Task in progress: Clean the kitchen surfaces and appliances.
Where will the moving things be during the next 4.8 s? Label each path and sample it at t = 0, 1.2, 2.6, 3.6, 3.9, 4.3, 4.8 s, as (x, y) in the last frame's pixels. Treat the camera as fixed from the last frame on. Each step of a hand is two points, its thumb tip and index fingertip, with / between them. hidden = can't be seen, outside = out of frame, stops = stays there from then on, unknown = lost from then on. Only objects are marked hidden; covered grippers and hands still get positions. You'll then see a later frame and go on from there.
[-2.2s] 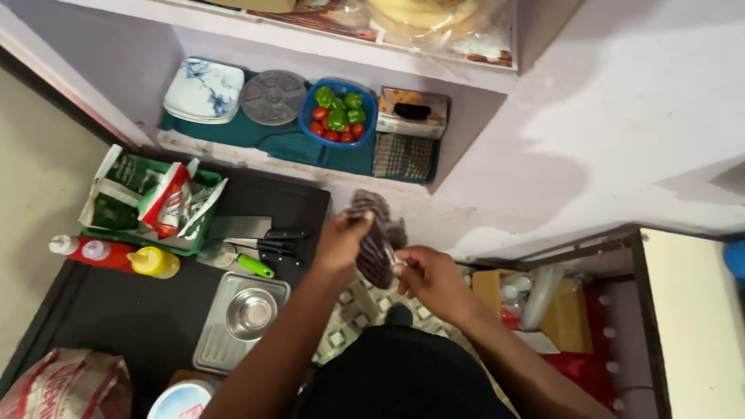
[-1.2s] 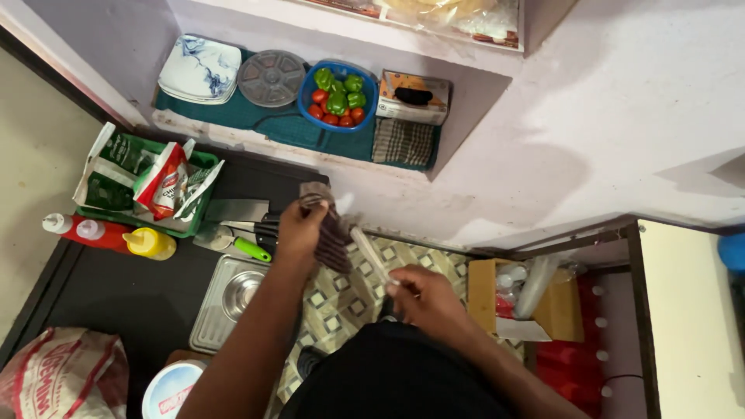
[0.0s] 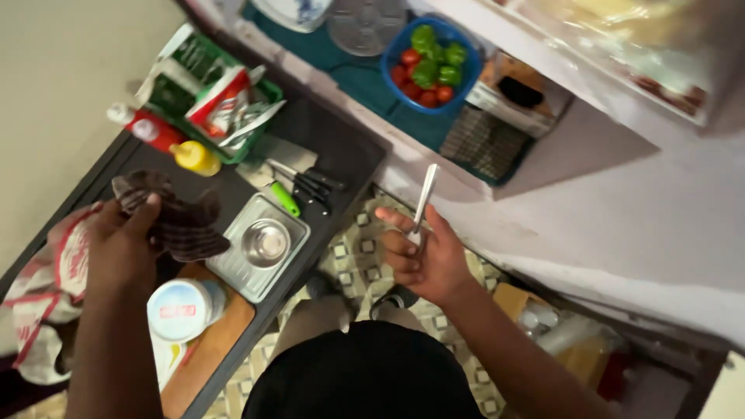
dark striped cloth: (175, 218) (144, 210) (157, 303) (187, 329) (185, 338) (195, 349) (178, 376)
metal spoon: (424, 205) (408, 229) (236, 228) (236, 228) (253, 208) (238, 187) (207, 203)
small steel bowl: (265, 242) (265, 242) (265, 242) (263, 231) (255, 209) (234, 186) (201, 199)
left hand: (156, 203)/(158, 192) (142, 204)/(129, 203) (167, 303)/(155, 297) (190, 326)/(178, 331) (189, 334)/(177, 340) (197, 345)/(188, 351) (178, 372)/(170, 377)
right hand: (435, 209)/(383, 218) (404, 244)/(412, 250) (194, 213)/(181, 194) (263, 212)/(261, 205) (261, 190)/(261, 185) (248, 171)/(258, 171) (159, 218)/(155, 205)

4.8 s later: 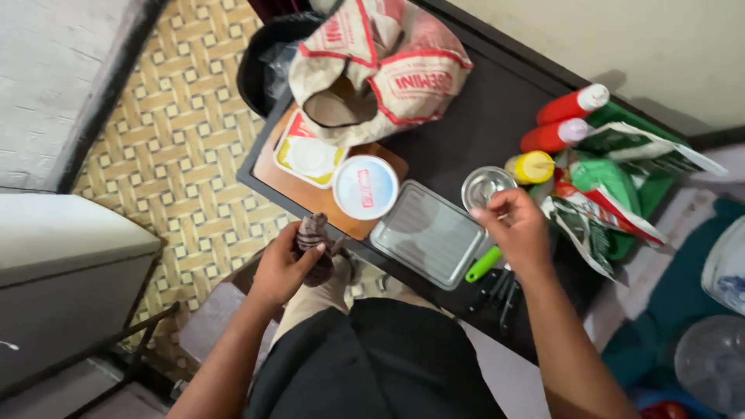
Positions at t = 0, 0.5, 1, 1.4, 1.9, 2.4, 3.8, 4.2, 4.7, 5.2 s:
dark striped cloth: (313, 242) (190, 202) (109, 165) (142, 122) (178, 130) (149, 63) hidden hidden hidden hidden
cream and red canvas bag: (376, 72) (364, 74) (327, 59) (302, 43) (302, 43) (302, 43) outside outside (276, 6) outside
round blue tub with white lid: (365, 187) (365, 187) (365, 187) (365, 187) (335, 170) (353, 177) (340, 86) (389, 91) (287, 29) (299, 41)
left hand: (319, 248)/(309, 228) (195, 201)/(194, 184) (112, 159)/(116, 147) (143, 112)/(150, 109) (171, 114)/(186, 111) (116, 7)/(141, 15) outside outside outside (250, 5)/outside
right hand: (474, 210)/(489, 207) (269, 77)/(274, 77) (247, 50)/(252, 30) (288, 206)/(293, 199) (285, 174)/(333, 135) (318, 188)/(364, 148) (321, 70)/(376, 51) (375, 64)/(416, 96) (251, 43)/outside (284, 56)/(309, 7)

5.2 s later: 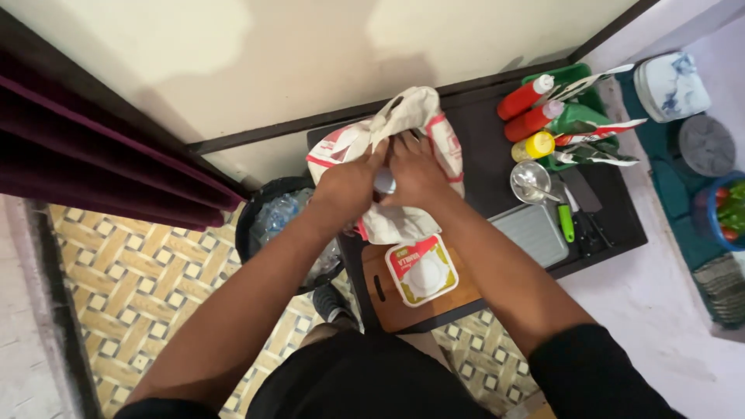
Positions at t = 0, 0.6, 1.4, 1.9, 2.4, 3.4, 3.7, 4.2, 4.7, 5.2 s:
dark striped cloth: hidden hidden (343, 210) (359, 205) (375, 208) (563, 413) outside outside outside outside
cream and red canvas bag: (390, 163) (400, 171) (413, 171) (416, 170) (403, 167) outside outside outside outside outside
round blue tub with white lid: (385, 182) (402, 176) (430, 158) (430, 158) (430, 158) outside hidden hidden hidden outside
rectangular red and yellow ice cream tub: (421, 270) (421, 270) (479, 290) (427, 169) (394, 147) outside hidden hidden hidden hidden
left hand: (365, 186)/(382, 137) (349, 179)/(376, 135) (365, 177)/(398, 137) (382, 171)/(412, 123) (388, 163)/(402, 119) outside outside outside outside outside
right hand: (387, 200)/(386, 155) (414, 168)/(400, 160) (500, 283)/(507, 276) (424, 193)/(436, 183) (392, 153)/(395, 151) outside outside outside outside outside

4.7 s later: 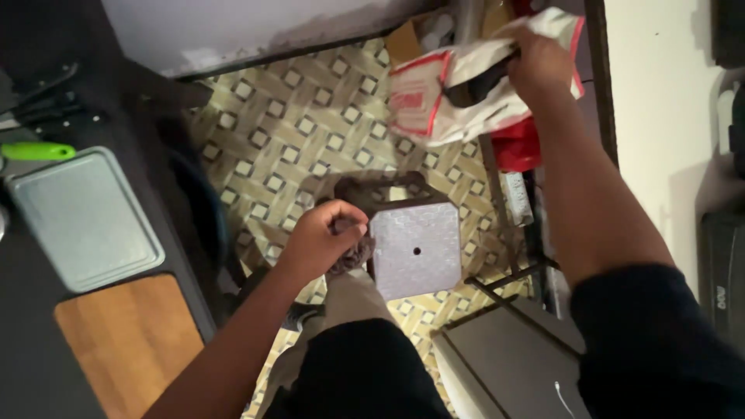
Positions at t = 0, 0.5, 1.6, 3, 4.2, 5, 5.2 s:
dark striped cloth: (350, 249) (335, 254) (71, 307) outside outside outside outside
cream and red canvas bag: (483, 81) (481, 49) (481, 49) hidden hidden hidden hidden
left hand: (362, 230)/(361, 223) (335, 234)/(335, 226) (142, 393)/(96, 382) (152, 368)/(100, 400) (158, 357)/(110, 378) (153, 354)/(98, 391) (154, 354)/(100, 392)
right hand: (511, 63)/(505, 43) (351, 190)/(338, 193) (97, 328)/(76, 302) outside outside outside outside

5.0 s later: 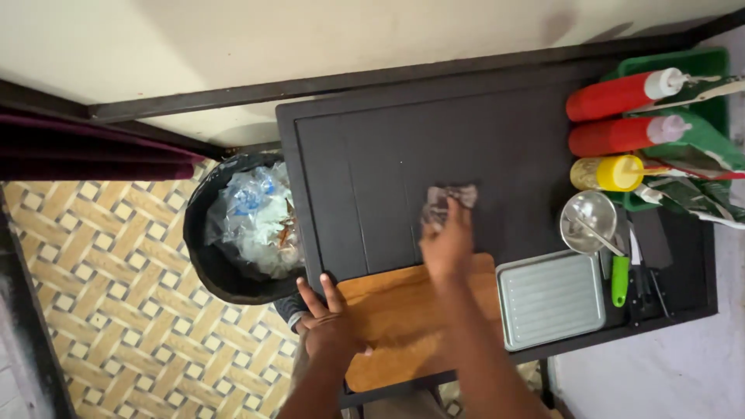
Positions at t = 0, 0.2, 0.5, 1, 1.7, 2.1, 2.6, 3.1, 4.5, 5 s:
dark striped cloth: (446, 205) (403, 136) (401, 89) (391, 143) (512, 190) (491, 117) (259, 168) (300, 108) outside outside
right hand: (436, 219)/(456, 193) (377, 145)/(404, 124) (389, 111)/(408, 80) (405, 169)/(394, 139) (494, 191)/(514, 172) (494, 112)/(510, 90) (284, 188)/(276, 167) (326, 136)/(312, 113) outside outside

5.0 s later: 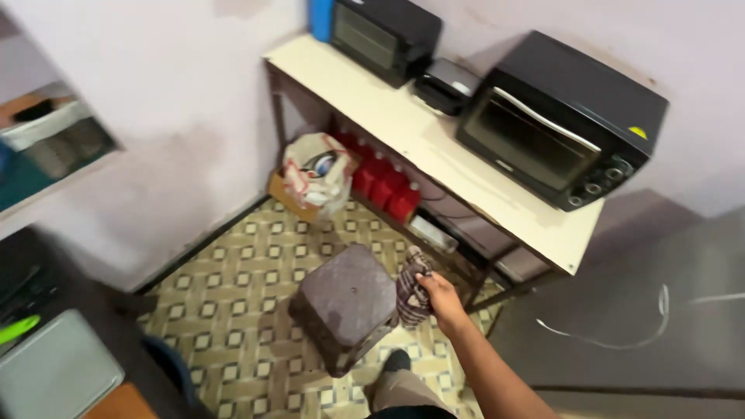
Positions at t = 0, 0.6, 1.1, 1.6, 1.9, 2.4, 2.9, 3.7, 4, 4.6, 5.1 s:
dark striped cloth: (413, 289) (417, 215) (549, 84) (461, 141) (529, 98) (534, 62) (486, 51) (524, 76) (526, 52) (545, 63) (558, 127)
right hand: (421, 278)/(418, 281) (431, 212)/(427, 212) (538, 78)/(543, 78) (476, 134)/(478, 133) (536, 99)/(543, 98) (520, 75)/(540, 60) (482, 57)/(495, 45) (505, 83)/(529, 69) (508, 65)/(523, 44) (524, 74)/(544, 59) (558, 134)/(575, 134)

